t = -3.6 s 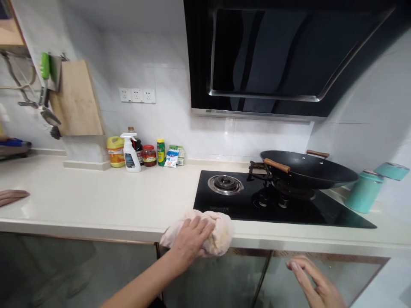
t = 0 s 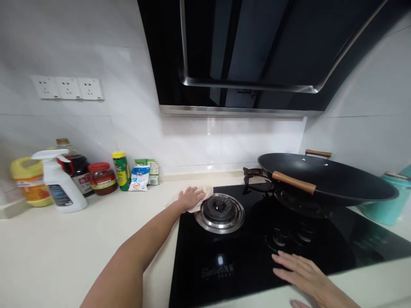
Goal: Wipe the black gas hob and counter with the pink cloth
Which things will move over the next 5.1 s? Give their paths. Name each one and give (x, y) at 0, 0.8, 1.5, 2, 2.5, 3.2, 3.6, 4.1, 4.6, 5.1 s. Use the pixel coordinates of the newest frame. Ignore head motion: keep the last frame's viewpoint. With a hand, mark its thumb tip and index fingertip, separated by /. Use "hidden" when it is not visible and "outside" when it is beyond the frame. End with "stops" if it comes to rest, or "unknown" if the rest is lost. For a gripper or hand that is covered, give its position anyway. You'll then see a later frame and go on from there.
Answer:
pink cloth: (195, 197) (105, 303) (187, 194) (186, 212) (197, 293) outside outside outside outside outside
left hand: (204, 196)/(205, 194) outside/(132, 285) (198, 188)/(197, 186) (200, 208)/(200, 202) outside/(224, 285) outside outside outside outside (141, 307)/(142, 287)

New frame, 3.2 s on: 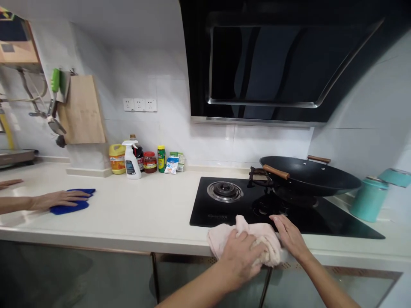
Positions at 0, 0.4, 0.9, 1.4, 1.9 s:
pink cloth: (245, 241) (178, 236) (176, 238) (248, 239) (216, 239)
left hand: (260, 266)/(265, 248) (184, 252)/(188, 231) (183, 252)/(187, 232) (254, 264)/(255, 245) (178, 215)/(177, 213)
right hand: (275, 220)/(268, 221) (269, 223)/(268, 229) (295, 224)/(286, 227) (244, 266)/(244, 230) (203, 263)/(200, 232)

